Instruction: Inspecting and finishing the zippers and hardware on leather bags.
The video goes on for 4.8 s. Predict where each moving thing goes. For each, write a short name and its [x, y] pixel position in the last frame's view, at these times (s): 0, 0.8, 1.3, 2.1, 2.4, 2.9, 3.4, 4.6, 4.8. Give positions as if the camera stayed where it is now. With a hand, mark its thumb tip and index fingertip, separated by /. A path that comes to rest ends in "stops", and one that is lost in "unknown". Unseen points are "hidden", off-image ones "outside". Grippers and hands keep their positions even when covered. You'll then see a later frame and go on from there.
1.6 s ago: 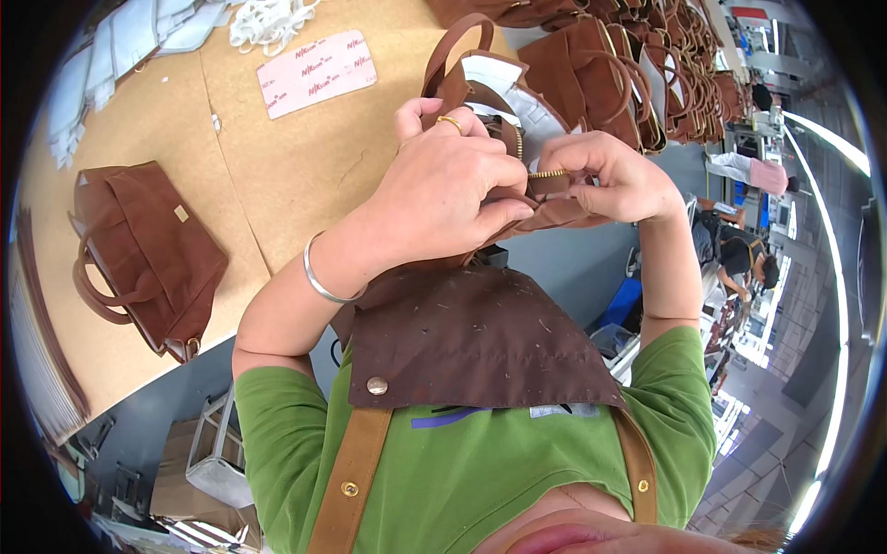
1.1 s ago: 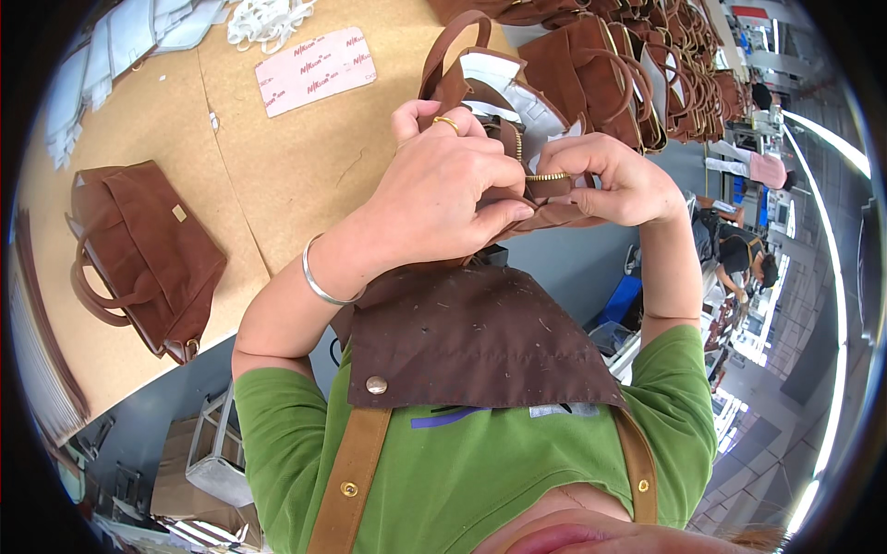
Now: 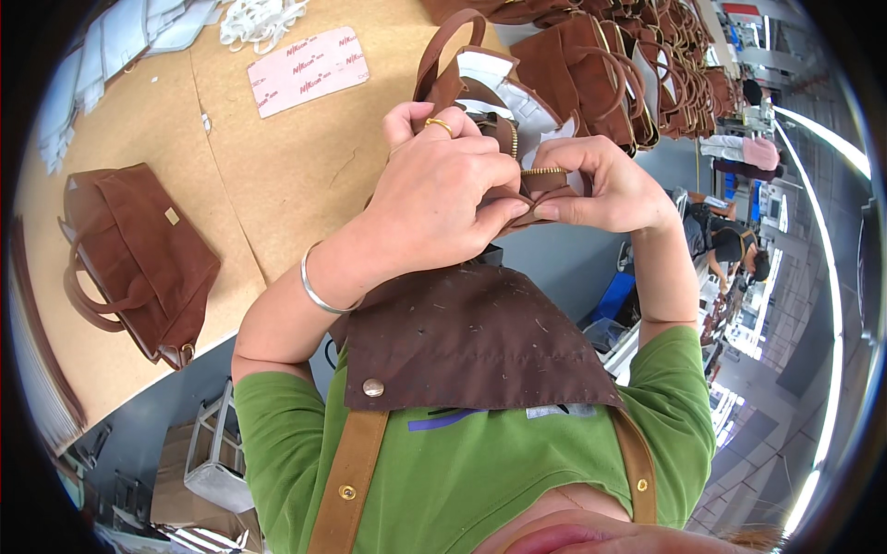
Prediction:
brown leather handbag with white lining: [493, 143] [494, 143] [491, 140] [491, 138] [490, 136] [487, 141] [474, 128] [483, 107] [490, 109]
left hand: [511, 209]/[498, 200] [512, 208]/[499, 200] [508, 210]/[500, 202] [520, 218]/[501, 207] [525, 215]/[504, 206] [518, 213]/[499, 205] [512, 190]/[493, 186] [443, 163]/[443, 144] [456, 172]/[461, 156]
right hand: [541, 219]/[540, 200] [540, 224]/[538, 197] [538, 225]/[536, 203] [564, 198]/[540, 196] [555, 196]/[546, 197] [550, 196]/[539, 198] [544, 179]/[536, 184] [491, 167]/[474, 160] [493, 170]/[481, 164]

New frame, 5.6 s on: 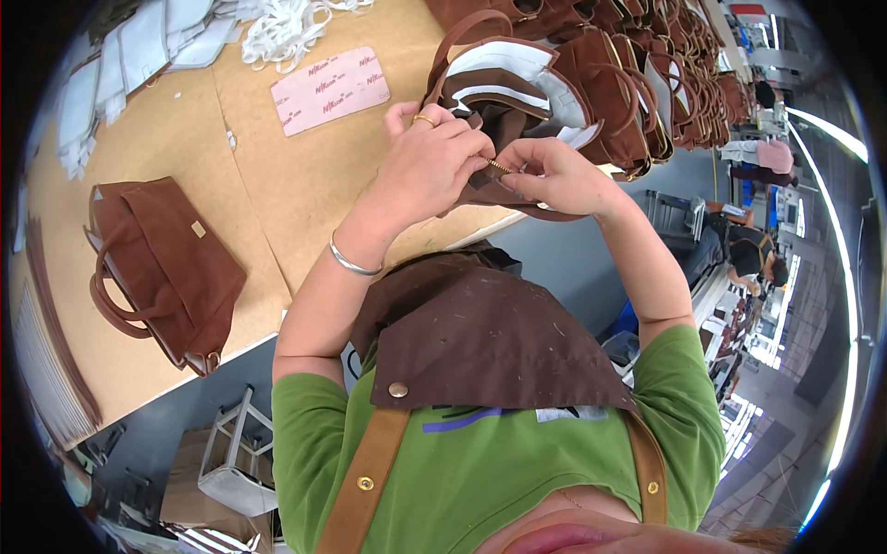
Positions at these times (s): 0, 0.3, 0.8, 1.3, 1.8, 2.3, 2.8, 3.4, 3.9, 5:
brown leather handbag with white lining: [502, 122] [502, 118] [458, 125] [420, 171] [411, 167] [439, 157] [437, 166] [441, 165] [436, 164] [436, 160]
left hand: [477, 160]/[481, 156] [450, 135]/[474, 137] [488, 224]/[504, 213] [483, 140]/[496, 132] [481, 202]/[483, 197] [485, 146]/[482, 141] [475, 161]/[481, 151] [490, 192]/[498, 183] [487, 205]/[496, 186] [488, 183]/[488, 170]
right hand: [502, 184]/[501, 179] [503, 201]/[497, 172] [556, 131]/[554, 132] [515, 138]/[511, 117] [490, 128]/[494, 115] [492, 161]/[525, 140] [504, 175]/[493, 175] [500, 178]/[493, 185] [509, 169]/[504, 174] [510, 170]/[507, 175]

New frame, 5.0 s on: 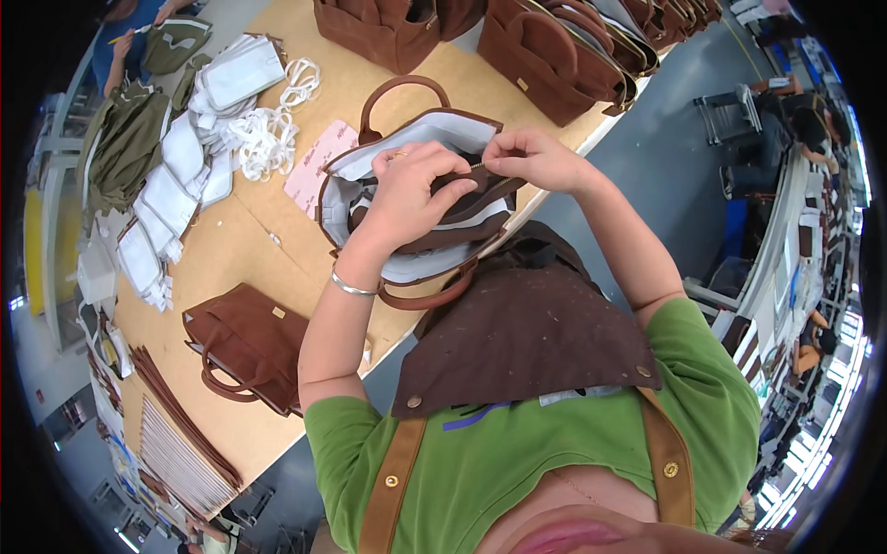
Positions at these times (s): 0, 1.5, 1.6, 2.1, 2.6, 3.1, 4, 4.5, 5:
left hand: [467, 191]/[462, 180] [462, 192]/[453, 188] [463, 189]/[453, 187] [459, 188]/[450, 184] [456, 192]/[448, 190] [461, 190]/[453, 190] [460, 193]/[452, 196] stops
right hand: [488, 167]/[490, 172] [486, 176]/[485, 173] [485, 178]/[482, 176] [483, 180]/[478, 179] [484, 185]/[476, 180] [483, 181]/[477, 176] [480, 186]/[472, 183] stops

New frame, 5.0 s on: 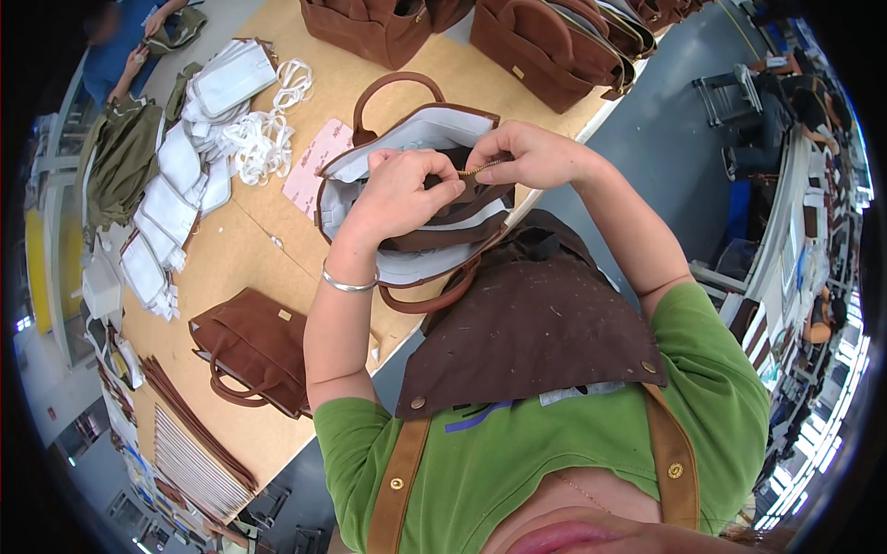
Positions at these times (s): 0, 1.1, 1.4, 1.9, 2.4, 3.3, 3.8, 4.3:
left hand: [459, 189]/[446, 193] [456, 197]/[453, 172] [454, 201]/[457, 186] [448, 196]/[452, 182] [452, 199]/[447, 183] [453, 198]/[443, 193] [455, 198]/[445, 196] [449, 198]/[444, 188]
right hand: [479, 179]/[472, 181] [491, 178]/[491, 177] [493, 180]/[491, 178] [491, 181]/[492, 175] [483, 185]/[480, 176] [486, 188]/[484, 181] [486, 187]/[489, 183] [473, 192]/[476, 185]

